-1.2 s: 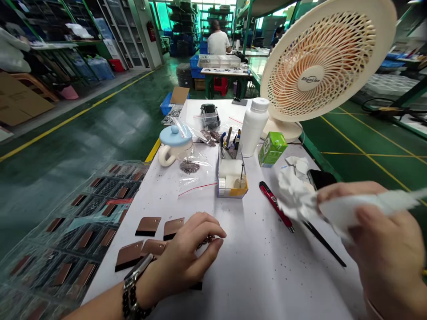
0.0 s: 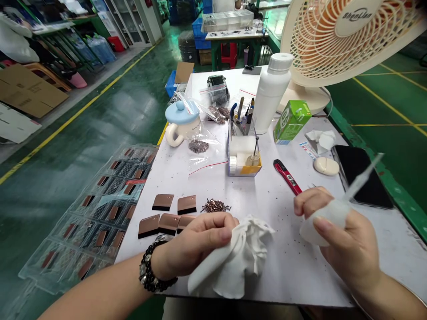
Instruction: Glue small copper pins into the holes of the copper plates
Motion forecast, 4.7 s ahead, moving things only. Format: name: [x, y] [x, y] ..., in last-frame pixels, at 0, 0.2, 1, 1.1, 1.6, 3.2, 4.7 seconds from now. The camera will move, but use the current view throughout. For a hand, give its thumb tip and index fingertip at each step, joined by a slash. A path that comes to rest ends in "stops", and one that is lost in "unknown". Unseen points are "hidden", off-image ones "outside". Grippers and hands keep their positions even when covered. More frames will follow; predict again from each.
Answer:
small translucent glue bottle with long nozzle: [327, 222] [297, 264] [279, 279] [282, 282] [313, 272] [304, 295] [359, 166]
white wiping cloth: [235, 258] [237, 265] [238, 272] [240, 273] [223, 271] [224, 277] [282, 149]
left hand: [234, 234]/[225, 247] [237, 238]/[232, 249] [240, 258]/[238, 257] [243, 264]/[239, 264] [234, 255]/[220, 264] [224, 299]/[208, 282] [240, 251]/[256, 241]
right hand: [314, 218]/[311, 229] [287, 275]/[288, 273] [274, 300]/[257, 290] [280, 303]/[258, 292] [317, 288]/[311, 284] outside/[307, 315] [322, 165]/[336, 147]

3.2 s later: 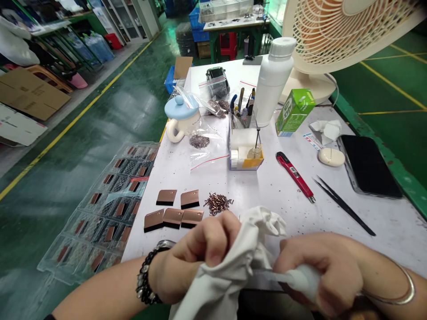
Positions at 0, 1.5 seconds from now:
small translucent glue bottle with long nozzle: [307, 283] [365, 154]
white wiping cloth: [227, 267] [284, 140]
left hand: [226, 286]/[211, 271] [242, 241]/[258, 231]
right hand: [327, 318]/[310, 301] [325, 154]/[341, 135]

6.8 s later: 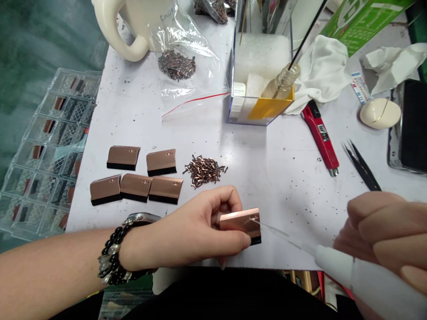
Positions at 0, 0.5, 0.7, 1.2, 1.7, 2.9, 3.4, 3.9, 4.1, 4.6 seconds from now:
small translucent glue bottle with long nozzle: hidden [395, 145] [289, 153] [283, 145] stops
copper plate with black edge: [242, 226] [242, 234] [245, 253] [250, 284] [251, 281] [238, 218] [236, 215] [236, 215] [235, 214] [237, 216]
small copper pin: hidden hidden hidden [217, 172] [219, 170] [280, 199] [276, 191] [295, 189] [276, 202] [253, 213]
left hand: [256, 245]/[234, 225] [255, 255]/[236, 229] [255, 284]/[241, 241] outside/[253, 266] outside/[255, 265] [252, 211]/[243, 207] [252, 207]/[243, 203] [252, 207]/[245, 203] [252, 207]/[243, 202] [249, 215]/[241, 208]

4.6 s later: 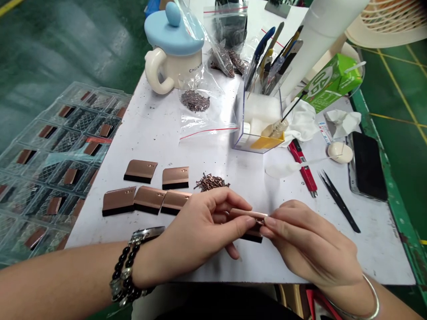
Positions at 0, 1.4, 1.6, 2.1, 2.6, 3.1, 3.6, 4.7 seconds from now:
small translucent glue bottle with long nozzle: [278, 169] [278, 169] [278, 169] [278, 169] [278, 169] [278, 169] [278, 169] [296, 154]
copper plate with black edge: [249, 224] [246, 220] [245, 221] [246, 222] [246, 221] [249, 223] [253, 224] [259, 241]
left hand: [259, 223]/[251, 217] [250, 224]/[249, 221] [249, 224]/[247, 220] [245, 228]/[248, 224] [244, 227]/[249, 222] [246, 227]/[252, 223] [247, 231]/[259, 228] [245, 286]/[247, 272]
right hand: [264, 230]/[262, 225] [266, 236]/[258, 233] [270, 229]/[272, 211] [264, 229]/[261, 225] [265, 228]/[259, 223] [267, 230]/[262, 228] [268, 232]/[268, 235] [294, 158]/[315, 151]

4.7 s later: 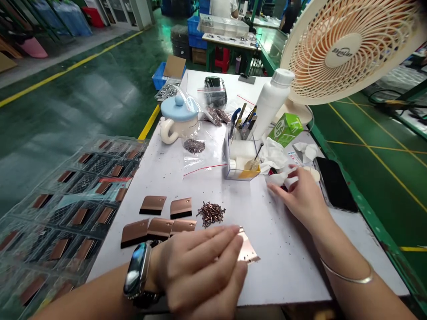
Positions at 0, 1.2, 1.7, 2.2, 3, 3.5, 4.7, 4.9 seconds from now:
copper plate with black edge: [246, 247] [245, 248] [245, 248] [247, 246] [242, 235] [244, 238] [236, 243] [236, 243]
left hand: [238, 278]/[240, 272] [239, 271]/[237, 273] [243, 272]/[237, 272] [240, 259]/[245, 257] [240, 243]/[241, 236] [238, 246]/[246, 237] [241, 221]/[236, 231] [241, 223]/[235, 233]

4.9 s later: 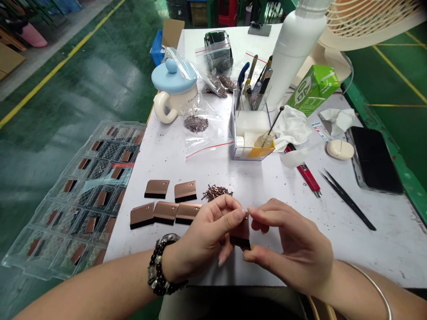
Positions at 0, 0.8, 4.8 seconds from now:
copper plate with black edge: [240, 232] [178, 162] [179, 163]
copper plate with black edge: [185, 190] [185, 190] [249, 237]
left hand: [247, 209]/[241, 219] [186, 161]/[177, 163] [261, 236]/[239, 227]
right hand: [248, 250]/[250, 211] [322, 165]/[336, 160] unknown

